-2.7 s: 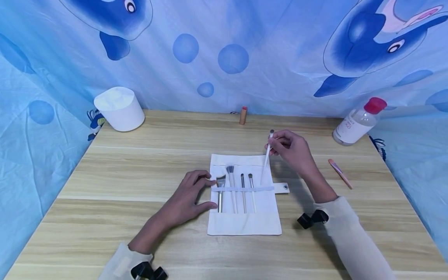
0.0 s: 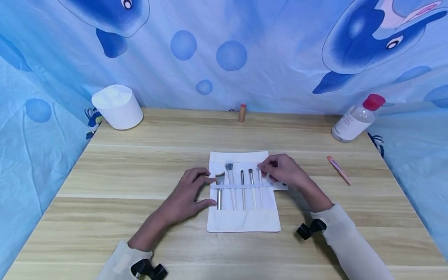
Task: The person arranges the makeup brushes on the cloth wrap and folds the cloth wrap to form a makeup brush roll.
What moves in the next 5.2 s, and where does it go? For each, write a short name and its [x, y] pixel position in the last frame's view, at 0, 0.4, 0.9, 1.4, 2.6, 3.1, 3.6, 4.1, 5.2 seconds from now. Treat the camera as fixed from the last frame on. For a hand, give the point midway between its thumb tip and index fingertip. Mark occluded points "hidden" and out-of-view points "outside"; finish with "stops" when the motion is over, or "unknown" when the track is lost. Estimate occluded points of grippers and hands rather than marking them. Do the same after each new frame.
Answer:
pink makeup brush: [339, 170] [339, 170] [339, 170] hidden [328, 161] [306, 158] [282, 160] [270, 165] [268, 185]
right hand: [258, 170] [257, 174] [281, 151] [326, 152] [323, 153] [302, 147] [281, 149] [268, 155] [265, 174]

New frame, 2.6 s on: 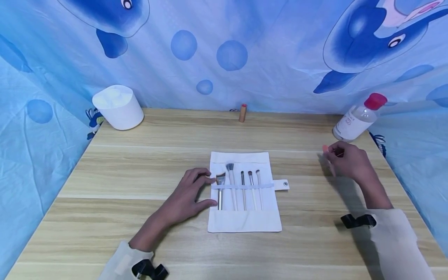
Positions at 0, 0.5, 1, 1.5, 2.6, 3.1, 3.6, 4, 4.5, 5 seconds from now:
pink makeup brush: [330, 161] [307, 157] [283, 160] [270, 165] [269, 185] [269, 186] [269, 191] stops
right hand: [324, 153] [303, 147] [281, 149] [268, 155] [266, 174] [266, 173] [265, 177] [268, 179] [280, 166] [299, 160]

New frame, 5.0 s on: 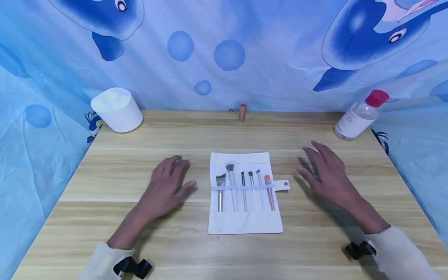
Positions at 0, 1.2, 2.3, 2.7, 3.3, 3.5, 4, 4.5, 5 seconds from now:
white cloth brush wrap: [244, 192] [243, 193] [251, 176] [250, 173] [248, 178] [248, 178] [248, 174] stops
left hand: [186, 174] [206, 165] [203, 172] [203, 189] [210, 210] [209, 206] [211, 196] [212, 190] [214, 196]
right hand: [300, 160] [248, 203] [240, 233] [263, 217] [278, 203] [278, 203] [278, 198] [278, 190] [276, 195]

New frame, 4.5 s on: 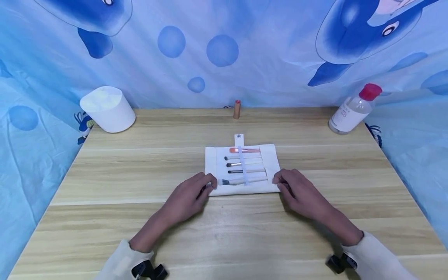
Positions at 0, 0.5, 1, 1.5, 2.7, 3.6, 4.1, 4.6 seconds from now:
left hand: [209, 189] [211, 194] [210, 191] [209, 180] [220, 190] [215, 187] [211, 181] [210, 185]
right hand: [275, 187] [273, 192] [270, 189] [270, 182] [263, 189] [264, 188] [267, 187] [267, 184]

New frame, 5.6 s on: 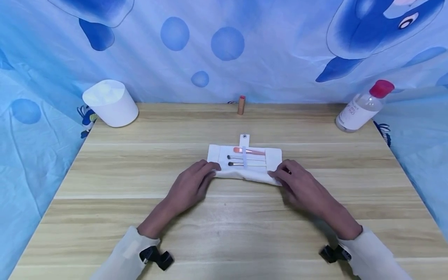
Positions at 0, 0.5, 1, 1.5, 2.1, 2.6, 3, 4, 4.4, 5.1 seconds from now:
left hand: [213, 173] [213, 176] [214, 174] [212, 169] [215, 167] [217, 169] [214, 165] [214, 163] [213, 156] [215, 157]
right hand: [272, 179] [270, 175] [270, 178] [271, 169] [271, 170] [270, 171] [268, 167] [266, 160] stops

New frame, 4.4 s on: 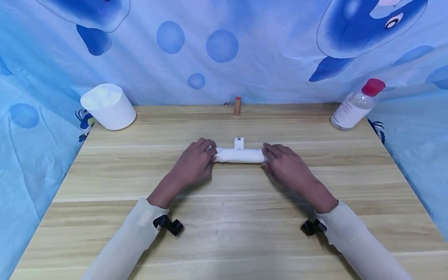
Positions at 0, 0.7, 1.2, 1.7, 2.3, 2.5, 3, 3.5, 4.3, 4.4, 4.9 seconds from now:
left hand: [210, 156] [211, 157] [221, 161] [221, 164] stops
right hand: [260, 157] [261, 159] [260, 164] [252, 165] [239, 163] [239, 165] [242, 162] [239, 163] [239, 172] [239, 171] unknown

